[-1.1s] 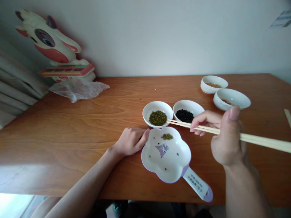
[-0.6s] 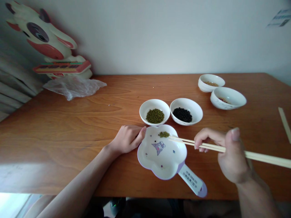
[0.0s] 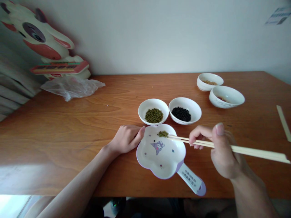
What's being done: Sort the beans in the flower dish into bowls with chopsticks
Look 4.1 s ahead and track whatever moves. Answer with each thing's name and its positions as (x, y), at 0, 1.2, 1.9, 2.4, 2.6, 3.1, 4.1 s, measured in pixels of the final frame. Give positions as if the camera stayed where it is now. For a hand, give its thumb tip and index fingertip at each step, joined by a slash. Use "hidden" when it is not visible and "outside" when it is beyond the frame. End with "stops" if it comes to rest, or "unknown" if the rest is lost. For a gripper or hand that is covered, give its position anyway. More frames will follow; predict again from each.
pair of light wooden chopsticks: (228, 148) (219, 137) (226, 145) (223, 144) stops
right hand: (216, 127)/(193, 148) (240, 116)/(192, 134) (223, 123)/(191, 145) (221, 124)/(189, 145) (218, 124)/(189, 145) (232, 124)/(194, 146) (228, 122)/(193, 144)

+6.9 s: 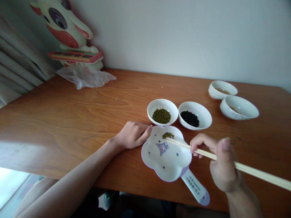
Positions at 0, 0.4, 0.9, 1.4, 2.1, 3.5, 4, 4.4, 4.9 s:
pair of light wooden chopsticks: (229, 162) (227, 163) (227, 161) (232, 162) (233, 161) (235, 159) stops
right hand: (224, 142)/(193, 155) (225, 142)/(192, 154) (223, 141)/(193, 155) (232, 142)/(195, 154) (232, 140)/(195, 154) (238, 139)/(199, 154) (235, 139)/(198, 155) (237, 139)/(199, 156) (231, 138)/(196, 154)

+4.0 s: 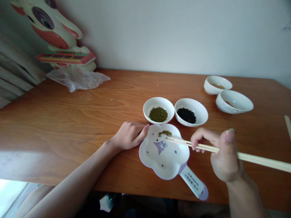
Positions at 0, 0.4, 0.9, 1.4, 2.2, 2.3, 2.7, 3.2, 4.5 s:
pair of light wooden chopsticks: (229, 153) (229, 153) (228, 153) (228, 152) (233, 138) (230, 136) (236, 146) (236, 155) (240, 155)
right hand: (230, 133)/(195, 151) (231, 133)/(196, 152) (226, 133)/(193, 151) (224, 132)/(193, 151) outside/(214, 133) (278, 109)/(202, 128) (280, 129)/(210, 143) (232, 133)/(200, 152) (229, 131)/(200, 151)

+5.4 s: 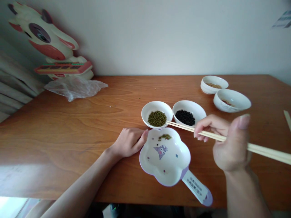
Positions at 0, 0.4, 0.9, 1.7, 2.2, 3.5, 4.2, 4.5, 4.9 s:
pair of light wooden chopsticks: (230, 141) (230, 163) (217, 160) (219, 158) (227, 158) (217, 157) (230, 154) (238, 139) (241, 151)
right hand: (243, 117)/(196, 135) (228, 143)/(196, 159) (194, 140)/(185, 154) (199, 138)/(187, 151) (206, 135)/(190, 150) (198, 135)/(184, 153) (238, 132)/(197, 152) (244, 109)/(194, 131) (254, 127)/(204, 144)

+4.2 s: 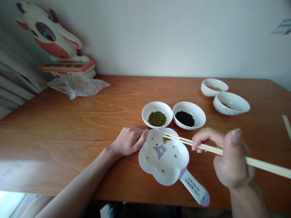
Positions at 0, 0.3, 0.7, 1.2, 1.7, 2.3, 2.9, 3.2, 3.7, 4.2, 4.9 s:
pair of light wooden chopsticks: (228, 154) (235, 139) (238, 151) (250, 167) (239, 159) (227, 155) (239, 154) (234, 152) (232, 151) (234, 152) (231, 140)
right hand: (235, 133)/(196, 152) (241, 111)/(193, 131) (251, 129)/(203, 144) (243, 145)/(213, 165) (230, 137)/(201, 157) (221, 134)/(196, 155) (244, 131)/(206, 154) (233, 130)/(201, 153) (222, 129)/(198, 153) (248, 131)/(206, 155) (255, 117)/(203, 137)

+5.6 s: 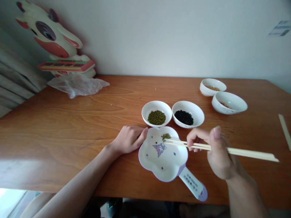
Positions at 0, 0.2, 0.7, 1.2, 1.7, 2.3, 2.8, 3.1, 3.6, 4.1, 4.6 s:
pair of light wooden chopsticks: (221, 150) (222, 150) (229, 151) (228, 149) (231, 150) (227, 135) (227, 161) (221, 158) (221, 156) (233, 149) (226, 144)
right hand: (215, 130)/(191, 151) (216, 130)/(193, 152) (237, 132)/(200, 153) (226, 131)/(196, 151) (228, 130)/(199, 153) (240, 110)/(193, 128) (227, 141)/(193, 155) (220, 139)/(191, 156) (217, 135)/(191, 156) (256, 128)/(204, 149) (245, 117)/(195, 142)

